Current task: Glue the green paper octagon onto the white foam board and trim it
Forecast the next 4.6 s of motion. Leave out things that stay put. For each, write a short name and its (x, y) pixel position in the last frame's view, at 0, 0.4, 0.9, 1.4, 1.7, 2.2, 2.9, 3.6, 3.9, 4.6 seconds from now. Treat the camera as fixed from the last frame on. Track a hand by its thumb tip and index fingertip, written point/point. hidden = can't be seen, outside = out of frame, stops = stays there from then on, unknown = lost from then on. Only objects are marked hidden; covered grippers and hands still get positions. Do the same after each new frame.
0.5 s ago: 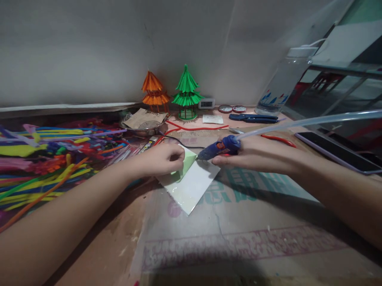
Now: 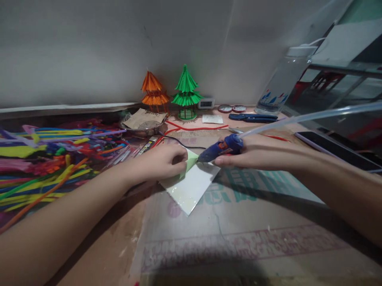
blue hot glue gun: (223, 148) (246, 103) (224, 108) (229, 114) (214, 122) (213, 119) (222, 109) stops
green paper octagon: (189, 162) (188, 166) (207, 166) stops
pink thread snips: hidden (231, 151) (231, 151) (231, 151) (231, 151) (231, 151) (231, 151) (231, 151) (226, 153) (207, 160)
left hand: (184, 166)/(180, 167) (187, 161)/(185, 164) (179, 188)/(188, 153) (189, 179)/(194, 154) (190, 178)/(195, 155) (192, 177)/(195, 154) (190, 177)/(196, 155) (191, 178)/(197, 155) (191, 167)/(197, 157) (193, 163)/(199, 156)
right hand: (214, 160)/(224, 164) (233, 112)/(233, 113) (219, 116)/(223, 119) (227, 122)/(230, 111) (220, 128)/(217, 121) (218, 127)/(212, 119) (223, 118)/(224, 115) (229, 129)/(230, 130) (226, 155)/(229, 154) (210, 158)/(204, 158)

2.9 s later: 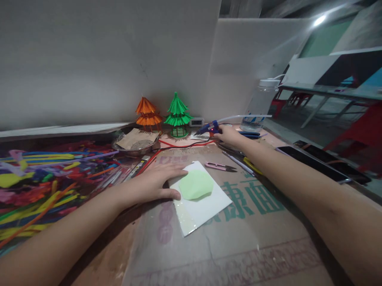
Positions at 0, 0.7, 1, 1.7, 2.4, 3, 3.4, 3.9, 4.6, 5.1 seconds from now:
pink thread snips: (220, 167) (220, 167) (215, 170) (198, 178) (201, 189) (203, 194) (204, 197) (205, 199) (201, 177) (205, 169)
left hand: (182, 197)/(188, 173) (182, 197)/(188, 173) (183, 186)/(188, 174) (184, 182)/(191, 174) (184, 182)/(192, 174) (184, 182)/(191, 173) (183, 182)/(192, 174) (184, 182)/(191, 174) (182, 182)/(191, 177) (191, 192)/(185, 177)
right hand: (212, 136)/(214, 132) (217, 146)/(219, 147) (216, 172)/(219, 171) (200, 175)/(195, 175) (204, 186)/(200, 187) (208, 191)/(203, 193) (209, 195)/(202, 196) (210, 197)/(204, 200) (206, 177)/(200, 175) (208, 170)/(205, 169)

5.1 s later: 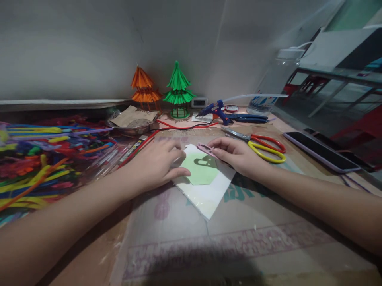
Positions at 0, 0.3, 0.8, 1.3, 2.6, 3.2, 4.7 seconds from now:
pink thread snips: (207, 150) (203, 158) (199, 162) (196, 169) (211, 145) (211, 146) (214, 147)
left hand: (190, 172)/(184, 159) (198, 177)/(197, 144) (186, 193)/(194, 161) (188, 199)/(194, 160) (188, 199)/(195, 161) (203, 201)/(206, 168) (191, 179)/(183, 183)
right hand: (210, 151)/(206, 151) (206, 160)/(203, 158) (204, 162)/(203, 161) (199, 168)/(193, 168) (210, 145)/(207, 145) (212, 145)/(207, 145) (223, 123)/(221, 115)

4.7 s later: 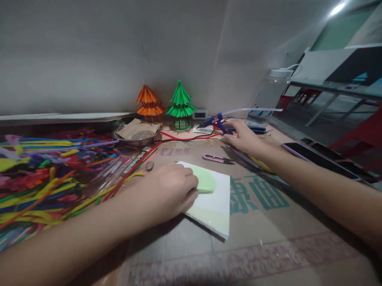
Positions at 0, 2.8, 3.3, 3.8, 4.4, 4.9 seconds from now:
blue hot glue gun: (215, 121) (240, 164) (225, 178) (218, 182) (209, 186) (211, 186)
green paper octagon: (202, 180) (195, 175) (195, 176) (195, 174) (195, 175) (193, 177)
white foam board: (205, 196) (194, 186) stops
left hand: (194, 191)/(186, 195) (190, 184)/(182, 191) (190, 182)/(181, 189) (191, 183)/(186, 187) (187, 182)/(186, 188) (182, 196)/(183, 191)
right hand: (223, 135)/(221, 127) (231, 178)/(233, 180) (219, 192)/(215, 184) unknown

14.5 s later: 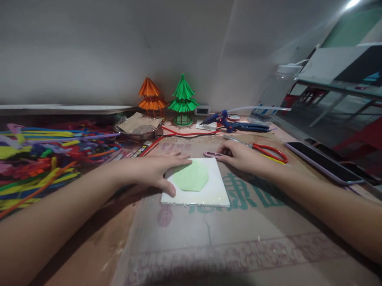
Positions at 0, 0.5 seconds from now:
green paper octagon: (191, 176) (197, 165)
white foam board: (195, 182) (200, 173)
pink thread snips: (213, 155) (220, 142)
left hand: (175, 197)/(191, 162) (182, 179)/(188, 157)
right hand: (216, 157)/(218, 156) (222, 145)/(224, 146)

